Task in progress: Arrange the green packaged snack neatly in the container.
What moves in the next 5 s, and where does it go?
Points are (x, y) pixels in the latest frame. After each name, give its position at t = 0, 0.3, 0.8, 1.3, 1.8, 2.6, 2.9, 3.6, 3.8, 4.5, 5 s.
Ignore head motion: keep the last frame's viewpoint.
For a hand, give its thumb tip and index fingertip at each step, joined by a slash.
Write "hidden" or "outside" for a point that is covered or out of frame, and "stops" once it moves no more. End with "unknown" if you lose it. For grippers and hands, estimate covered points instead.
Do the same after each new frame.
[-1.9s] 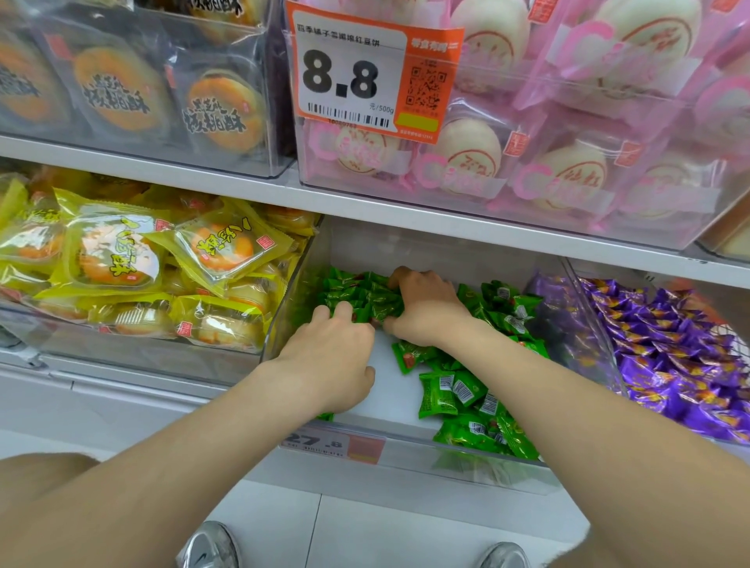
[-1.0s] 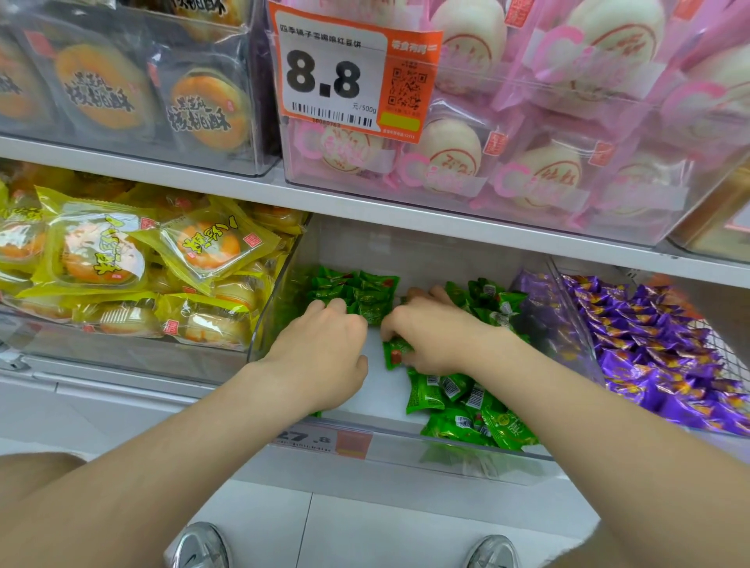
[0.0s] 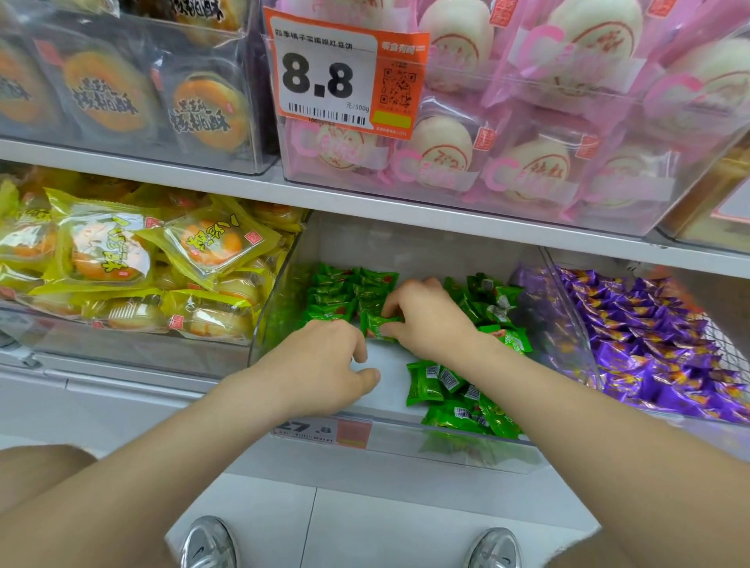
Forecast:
green snack packet: hidden hidden (409, 337) (401, 342) (388, 337) (368, 331) (377, 321) (377, 321) (377, 321) hidden hidden
green snack packet: hidden hidden hidden hidden hidden hidden hidden (425, 363) (417, 360) (413, 326) (362, 316)
green snack packet: hidden hidden hidden hidden hidden hidden hidden hidden (489, 315) (453, 334) (401, 320)
left hand: (381, 368)/(366, 351) (373, 362)/(362, 347) (373, 358)/(362, 348) (373, 347)/(371, 314) (375, 351)/(360, 314) (369, 370)/(362, 355) (367, 374)/(326, 382) (424, 373)/(423, 359) (409, 373)/(401, 350) (436, 342)/(436, 317) (385, 319)/(377, 325)
right hand: (379, 325)/(385, 313) (377, 319)/(377, 305) (405, 332)/(403, 320) (401, 337)/(386, 322) (397, 334)/(400, 332) (379, 325)/(392, 307) (446, 336)/(441, 322) (512, 338)/(476, 314) (505, 305)/(476, 294) (436, 288)/(448, 282) (399, 322)/(395, 310)

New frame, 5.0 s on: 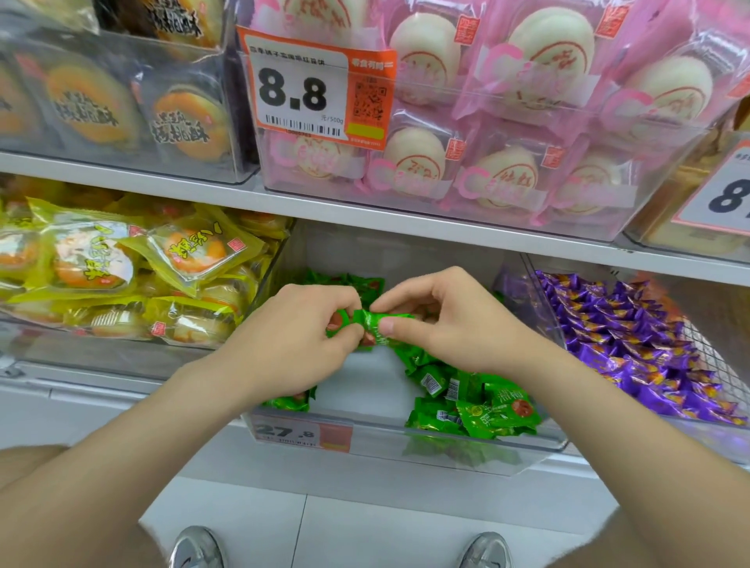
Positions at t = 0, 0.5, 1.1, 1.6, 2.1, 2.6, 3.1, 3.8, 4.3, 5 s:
green snack packet: (343, 321) (332, 336) (329, 344) (329, 337) hidden hidden hidden hidden hidden hidden
green snack packet: (381, 324) (358, 341) (354, 343) (363, 349) (350, 357) (350, 359) (365, 362) hidden hidden hidden
green snack packet: hidden hidden hidden hidden (429, 416) (429, 416) (432, 417) (394, 317) (368, 370) (358, 384)
left hand: (366, 324)/(358, 330) (314, 342)/(338, 314) (306, 349)/(335, 316) (326, 348)/(332, 312) (334, 376)/(321, 371) (340, 373)/(331, 365) (355, 360)/(355, 370) (403, 336)/(387, 304) (350, 369)/(347, 336) (353, 382)/(343, 371)
right hand: (380, 327)/(376, 315) (371, 351)/(376, 341) (353, 346)/(365, 320) (372, 348)/(375, 340) (353, 359)/(353, 338) (353, 354)/(367, 325) (410, 425)/(402, 403) (415, 322)/(415, 298) (373, 372)/(372, 360) (368, 369)/(381, 346)

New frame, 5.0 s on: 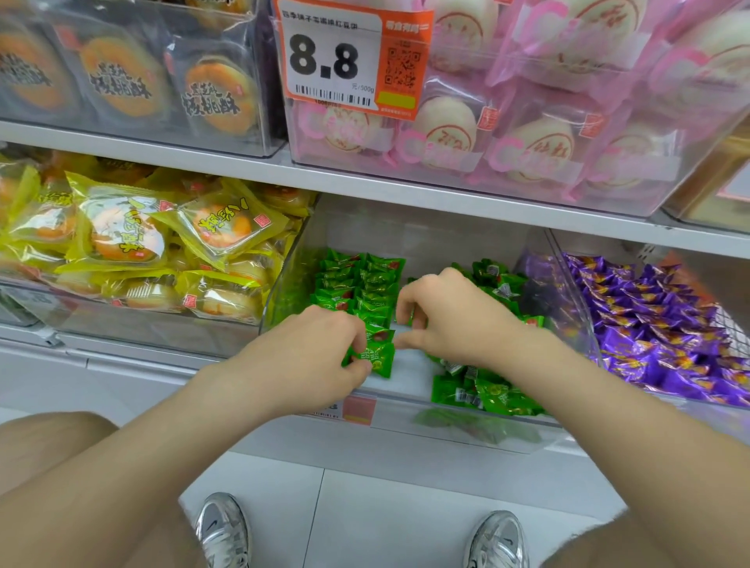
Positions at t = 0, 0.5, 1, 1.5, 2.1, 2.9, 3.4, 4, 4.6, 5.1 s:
green snack packet: (455, 391) (460, 401) (406, 326) (381, 357) (367, 358) (371, 368) hidden hidden hidden hidden
green snack packet: hidden hidden hidden hidden hidden hidden (491, 399) (481, 309) (400, 330) (363, 369)
left hand: (376, 358)/(366, 348) (380, 346)/(384, 353) (382, 309)/(390, 311) (352, 322)/(368, 301) (326, 331)/(353, 314) (350, 336)/(373, 354) (447, 365)/(451, 369) (487, 333)/(479, 328) (388, 329)/(375, 315) (353, 400)/(350, 363)
right hand: (390, 346)/(403, 324) (420, 397)/(411, 400) (408, 332)/(398, 319) (388, 361)/(394, 347) (368, 366)/(377, 354) (378, 359)/(391, 334) (498, 411)/(467, 381) (486, 320)/(480, 297) (427, 337)/(424, 322) (379, 377)/(384, 369)

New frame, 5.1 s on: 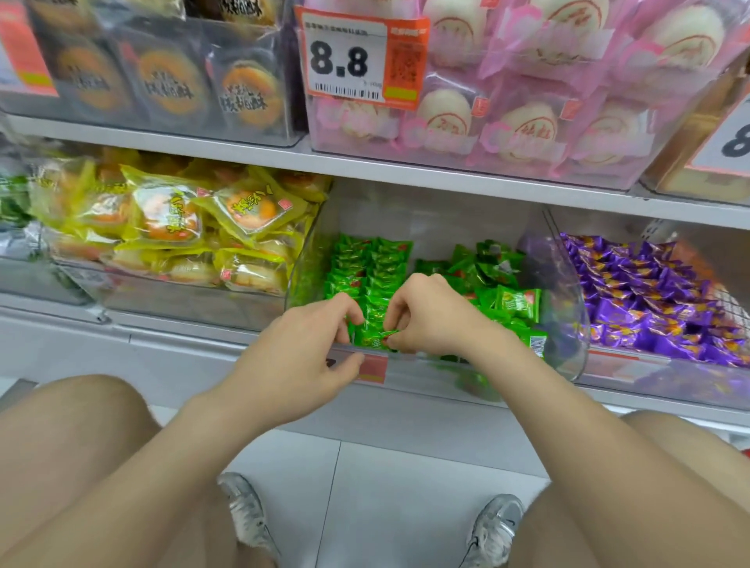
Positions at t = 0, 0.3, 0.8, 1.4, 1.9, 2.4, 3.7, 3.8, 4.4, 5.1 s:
green snack packet: hidden hidden (513, 357) (505, 344) (492, 297) (416, 298) (392, 322) (388, 336) (385, 340) (385, 342)
green snack packet: hidden hidden (460, 331) (478, 333) (451, 295) (373, 291) (365, 312) hidden hidden hidden
left hand: (367, 355)/(364, 324) (363, 358)/(361, 337) (430, 349)/(410, 355) (483, 342)/(467, 351) (460, 316)/(469, 298) (392, 296)/(384, 280) (375, 313)/(377, 296) (368, 310)/(375, 304) (359, 328)/(373, 347) (370, 344)/(339, 363)
right hand: (389, 343)/(394, 335) (380, 344)/(386, 332) (505, 339)/(489, 324) (509, 354)/(484, 321) (486, 308)/(492, 281) (437, 301)/(433, 293) (401, 316)/(400, 312) (398, 333)/(397, 332) (391, 327)/(402, 339) (402, 347)/(401, 355)

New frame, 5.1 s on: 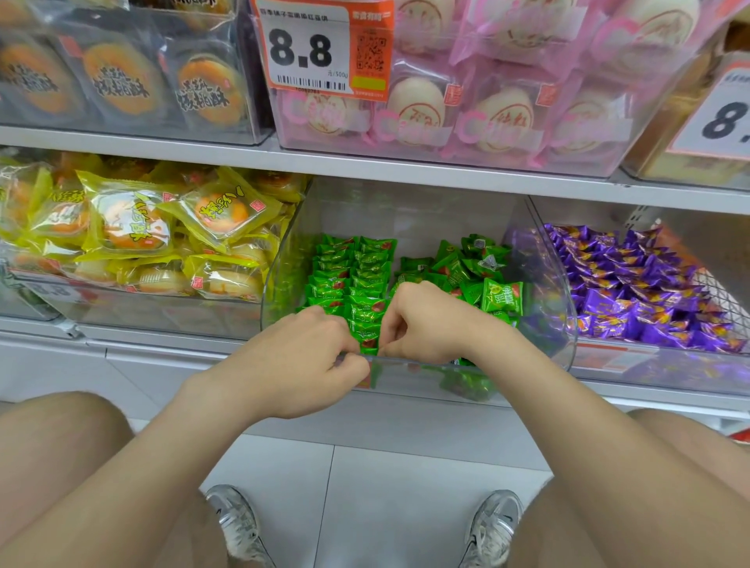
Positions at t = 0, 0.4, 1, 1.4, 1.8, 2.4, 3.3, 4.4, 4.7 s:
green snack packet: hidden hidden hidden hidden hidden (440, 262) (450, 257) (410, 251) (404, 251)
left hand: (352, 348)/(321, 370) (351, 347)/(348, 362) (414, 319)/(413, 293) (405, 287)/(403, 253) (401, 278)/(396, 248) (413, 297)/(416, 277) (416, 281)/(400, 263) (434, 338)/(384, 342) (435, 351)/(371, 338)
right hand: (388, 349)/(387, 357) (379, 332)/(409, 346) (440, 281)/(438, 266) (406, 287)/(408, 255) (430, 301)/(420, 274) (460, 286)/(453, 263) (449, 262)/(455, 255) (440, 247)/(435, 234) (445, 269)/(430, 258)

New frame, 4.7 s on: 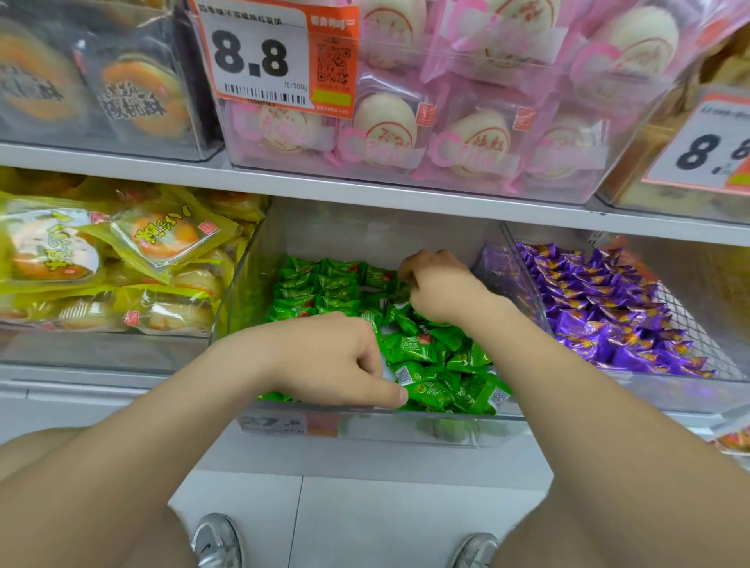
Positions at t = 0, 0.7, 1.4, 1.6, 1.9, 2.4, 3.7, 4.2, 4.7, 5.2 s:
left hand: (409, 390)/(338, 377) (359, 315)/(358, 288) (356, 308)/(347, 288) (353, 307)/(350, 288) (350, 300)/(349, 284) (351, 297)/(348, 284) (341, 295)/(340, 294) stops
right hand: (418, 291)/(402, 279) (403, 296)/(414, 275) (401, 307)/(393, 281) (383, 324)/(380, 287) (390, 299)/(394, 276) (388, 270)/(402, 266) (374, 302)/(390, 281) (371, 301)/(386, 286) (376, 304)/(381, 280) (373, 296)/(376, 264)

